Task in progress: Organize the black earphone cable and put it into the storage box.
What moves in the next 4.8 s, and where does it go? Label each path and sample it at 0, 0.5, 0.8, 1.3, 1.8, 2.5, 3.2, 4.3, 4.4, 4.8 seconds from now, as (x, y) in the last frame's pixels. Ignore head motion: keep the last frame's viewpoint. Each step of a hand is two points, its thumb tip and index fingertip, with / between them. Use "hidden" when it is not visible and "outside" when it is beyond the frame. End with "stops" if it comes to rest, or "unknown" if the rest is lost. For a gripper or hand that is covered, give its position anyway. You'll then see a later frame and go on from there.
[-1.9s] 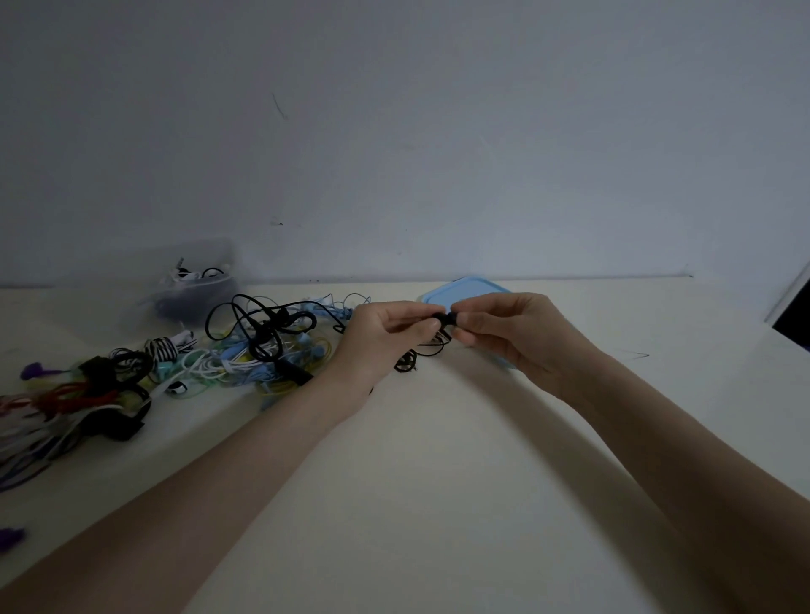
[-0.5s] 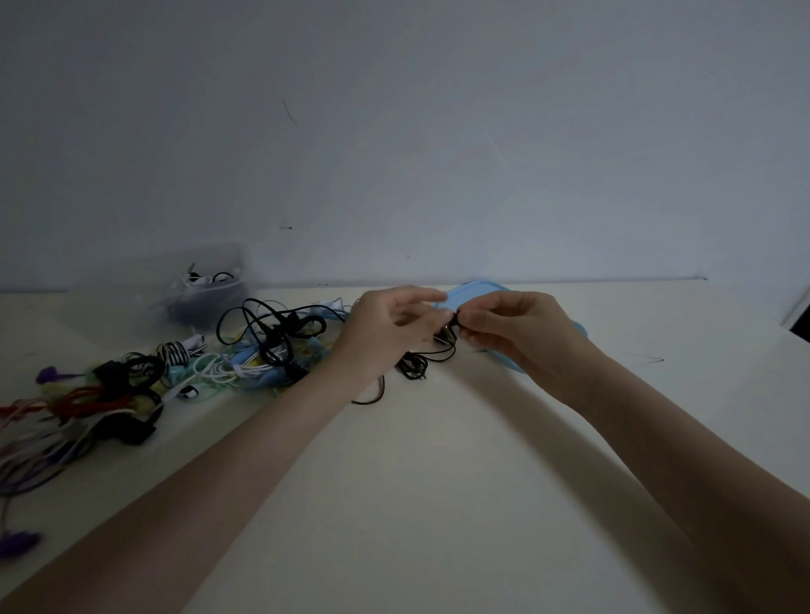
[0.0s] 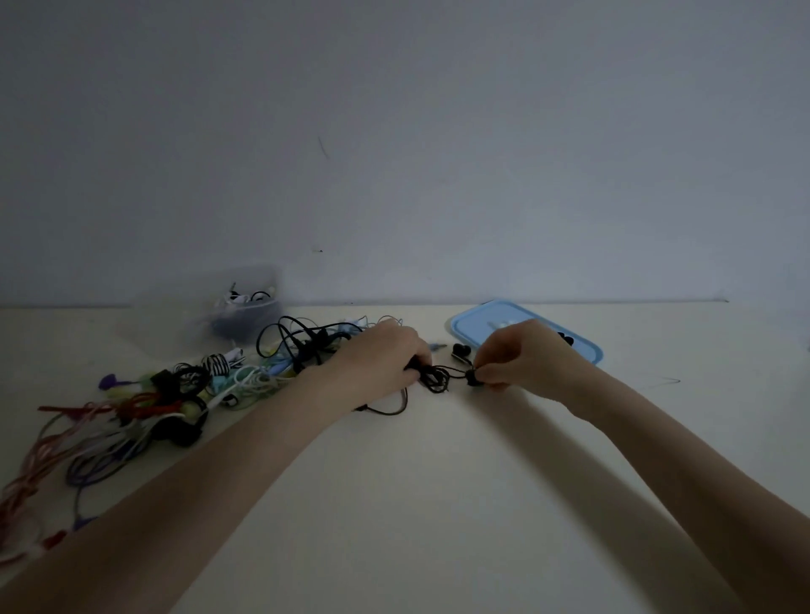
bundled black wired earphones: (435, 376) (443, 377) (440, 385) (440, 392) (452, 394) (252, 255) (246, 293) stops
black ear-hook earphones with flat cable: (310, 344) (310, 344) (310, 344) (310, 344) (310, 344) (310, 344) (319, 369) (415, 360) (422, 364) (437, 371)
left hand: (418, 366)/(433, 363) (434, 368)/(443, 336) (437, 360)/(456, 342) (440, 370)/(450, 363) (439, 401)/(447, 375) (229, 257)/(239, 241) (308, 342)/(333, 329) (426, 320)/(437, 327) (427, 321)/(438, 326) (458, 320)/(466, 324)
right hand: (479, 376)/(476, 373) (460, 381)/(449, 362) (449, 379)/(456, 352) (454, 379)/(443, 361) (456, 338)/(458, 341) (263, 244)/(263, 240) (325, 400)/(356, 386) (440, 316)/(452, 318) (438, 353)/(448, 364) (566, 311)/(553, 319)

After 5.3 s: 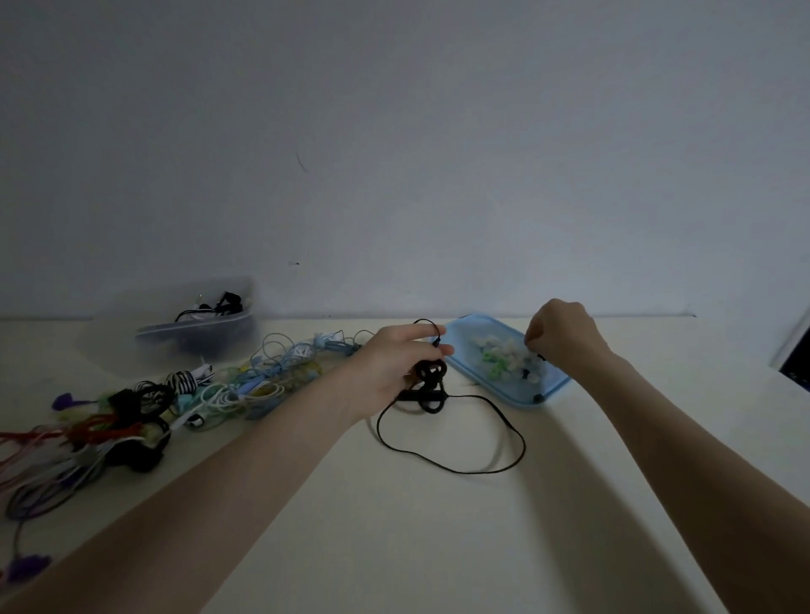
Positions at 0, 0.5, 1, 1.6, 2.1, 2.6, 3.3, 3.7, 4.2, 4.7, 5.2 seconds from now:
black ear-hook earphones with flat cable: (429, 390) (427, 390) (427, 380) (422, 378) (415, 382) (415, 385) (417, 386) (416, 386) (420, 386) (433, 385) (446, 388)
black silicone ear tip: (532, 351) (436, 344) (437, 344) (435, 343) (429, 349) (430, 351) (429, 354) (431, 354) (436, 348) (456, 357) (469, 365)
black silicone ear tip: (539, 354) (539, 354) (539, 354) (539, 354) (539, 354) (539, 354) (539, 354) (539, 354) (539, 354) (500, 357) (459, 361)
left hand: (440, 355)/(451, 336) (410, 350)/(433, 345) (415, 354)/(422, 338) (419, 359)/(423, 338) (413, 356)/(414, 345) (422, 358)/(420, 343) (422, 361)/(420, 348) (424, 361)/(420, 347) (428, 355)/(420, 342) (449, 356)/(444, 344) (458, 376)/(456, 339)
right hand: (541, 337)/(530, 343) (439, 347)/(434, 344) (440, 356)/(428, 351) (439, 349)/(434, 337) (435, 351)/(425, 344) (438, 353)/(427, 346) (437, 353)/(428, 350) (439, 355)/(429, 355) (447, 344)/(434, 344) (515, 325)/(497, 323) (533, 333)/(522, 333)

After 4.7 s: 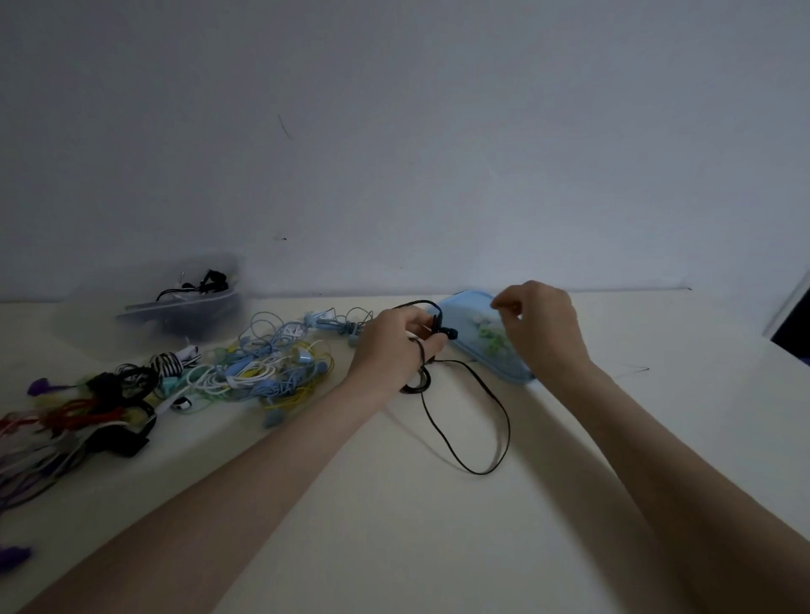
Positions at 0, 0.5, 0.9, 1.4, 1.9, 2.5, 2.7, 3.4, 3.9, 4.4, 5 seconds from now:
black ear-hook earphones with flat cable: (429, 362) (440, 365) (403, 367) (389, 366) (391, 359) (393, 359) (394, 359) (404, 361) (403, 364) (403, 362) (420, 357)
black silicone ear tip: (452, 333) (466, 342) hidden hidden hidden hidden hidden hidden hidden hidden hidden
black silicone ear tip: (495, 332) (454, 337) (419, 342) (400, 343) (410, 326) (400, 337) (401, 339) (406, 335) (408, 343) (408, 341) (394, 325)
left hand: (445, 332)/(439, 320) (455, 353)/(451, 315) (400, 369)/(406, 331) (393, 347)/(395, 336) (397, 345)/(391, 328) (399, 346)/(396, 325) (398, 347)/(404, 325) (398, 340)/(390, 325) (399, 349)/(397, 332) (401, 346)/(396, 330) (391, 325)/(388, 306)
right hand: (512, 300)/(494, 298) (531, 307)/(519, 308) (422, 342)/(416, 334) (407, 346)/(401, 341) (417, 332)/(412, 324) (411, 339)/(402, 329) (414, 338)/(403, 331) (419, 336)/(408, 325) (420, 344)/(407, 335) (421, 344)/(414, 337) (454, 274)/(443, 272)

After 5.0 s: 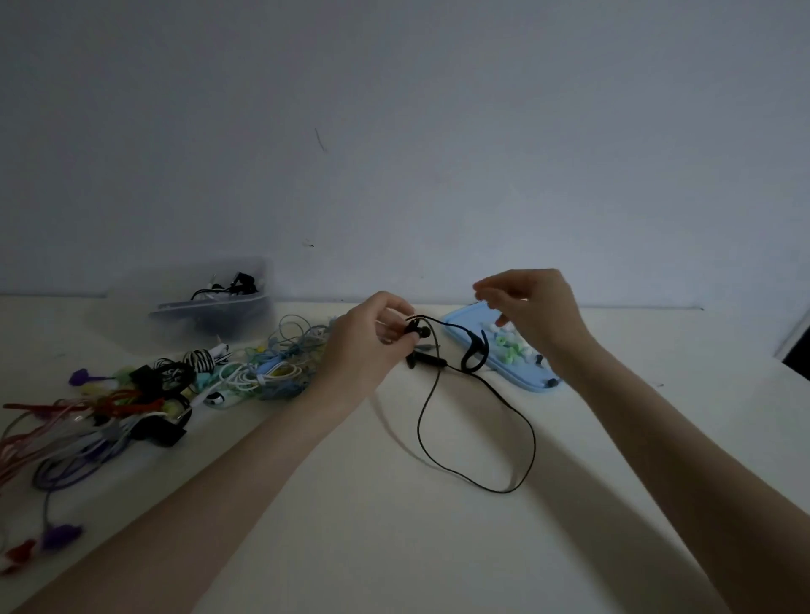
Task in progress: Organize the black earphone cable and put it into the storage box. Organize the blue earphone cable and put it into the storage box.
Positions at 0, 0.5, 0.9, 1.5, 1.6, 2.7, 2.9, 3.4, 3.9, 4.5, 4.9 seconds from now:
black ear-hook earphones with flat cable: (443, 363) (429, 371) (357, 251) (200, 220) (220, 258) (242, 285) (223, 282) stops
bundled blue earphones: hidden hidden (310, 377) (310, 377) (310, 377) (310, 377) (310, 377) (308, 361) (349, 297) (443, 357) (444, 355)
left hand: (416, 331)/(415, 314) (404, 364)/(425, 314) (344, 247)/(354, 217) (153, 202)/(160, 183) (175, 243)/(183, 226) (210, 240)/(236, 242) (284, 331)/(305, 336) (306, 376)/(294, 380) (354, 274)/(352, 293) (435, 369)/(433, 372) (435, 363)/(430, 354)
right hand: (478, 286)/(468, 283) (430, 373)/(432, 357) (368, 218)/(361, 229) (190, 193)/(190, 202) (209, 234)/(209, 240) (245, 252)/(248, 253) (305, 344)/(304, 342) (309, 362)/(310, 356) (364, 310)/(355, 298) (479, 356)/(485, 372) (527, 344)/(533, 341)

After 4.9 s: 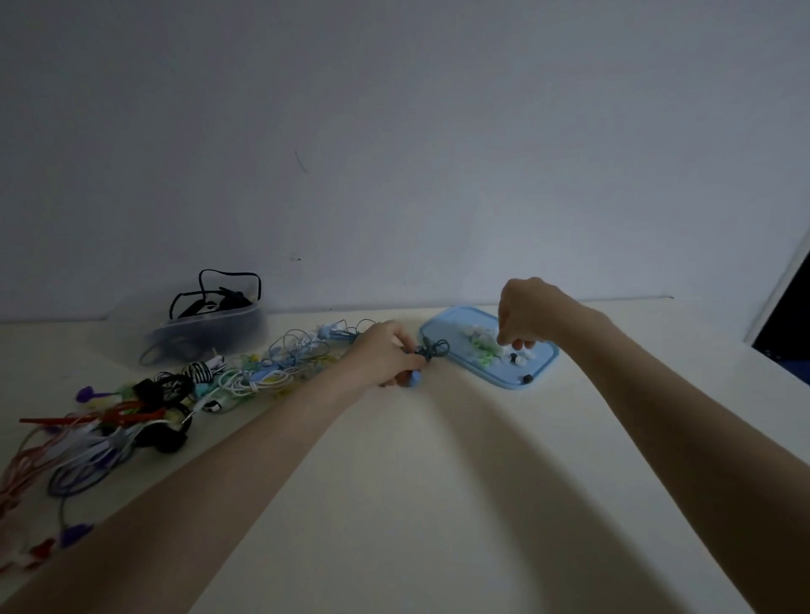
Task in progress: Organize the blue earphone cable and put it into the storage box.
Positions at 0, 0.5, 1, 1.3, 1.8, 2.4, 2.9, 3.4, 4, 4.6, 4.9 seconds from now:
white silicone ear tip: hidden hidden (425, 339) (423, 337) (421, 339) (420, 340) (419, 340) (417, 340) (430, 354) (433, 364) (422, 380)
left hand: (419, 361)/(413, 353) (431, 361)/(433, 349) (412, 341)/(421, 331) (415, 342)/(414, 332) (414, 345)/(413, 337) (410, 341)/(412, 334) (410, 338)/(415, 336) (411, 340)/(413, 339) (431, 355)/(425, 355) (430, 367)/(428, 358) (405, 358)/(420, 336)
right hand: (503, 338)/(509, 335) (526, 358)/(522, 344) (426, 343)/(424, 344) (427, 337)/(420, 336) (426, 336)/(419, 335) (424, 337)/(413, 339) (425, 339)/(418, 338) (419, 341)/(414, 338) (480, 312)/(467, 311) (521, 353)/(525, 340) (522, 328)/(513, 329)

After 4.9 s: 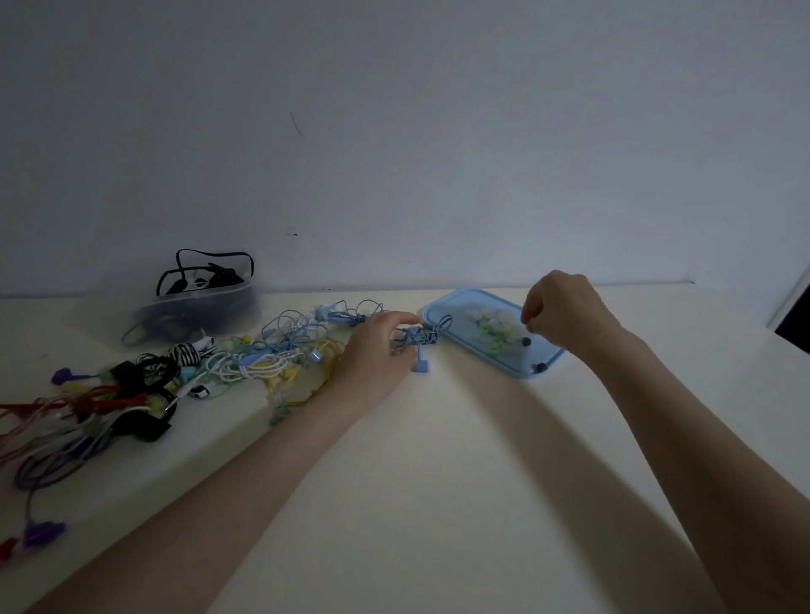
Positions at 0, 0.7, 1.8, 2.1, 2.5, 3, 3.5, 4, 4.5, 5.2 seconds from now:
bundled blue earphones: (421, 338) (422, 353) (420, 346) (421, 349) (426, 354) (428, 357) (429, 359) (429, 359) (431, 366) (429, 370)
white silicone ear tip: (425, 367) (434, 387) (431, 382) (431, 384) (432, 386) (433, 387) (432, 386) (431, 386) stops
left hand: (408, 343)/(424, 319) (388, 331)/(407, 320) (410, 327)/(414, 310) (418, 322)/(418, 311) (425, 327)/(423, 314) (420, 324)/(422, 313) (418, 323)/(423, 311) (416, 321)/(425, 310) (416, 321)/(421, 316) (417, 324)/(420, 320)
right hand: (535, 313)/(525, 314) (445, 313)/(439, 320) (429, 319)/(419, 320) (430, 320)/(419, 316) (434, 319)/(421, 316) (430, 316)/(417, 314) (431, 319)/(419, 315) (432, 316)/(418, 315) (431, 320)/(420, 319) (437, 319)/(425, 316)

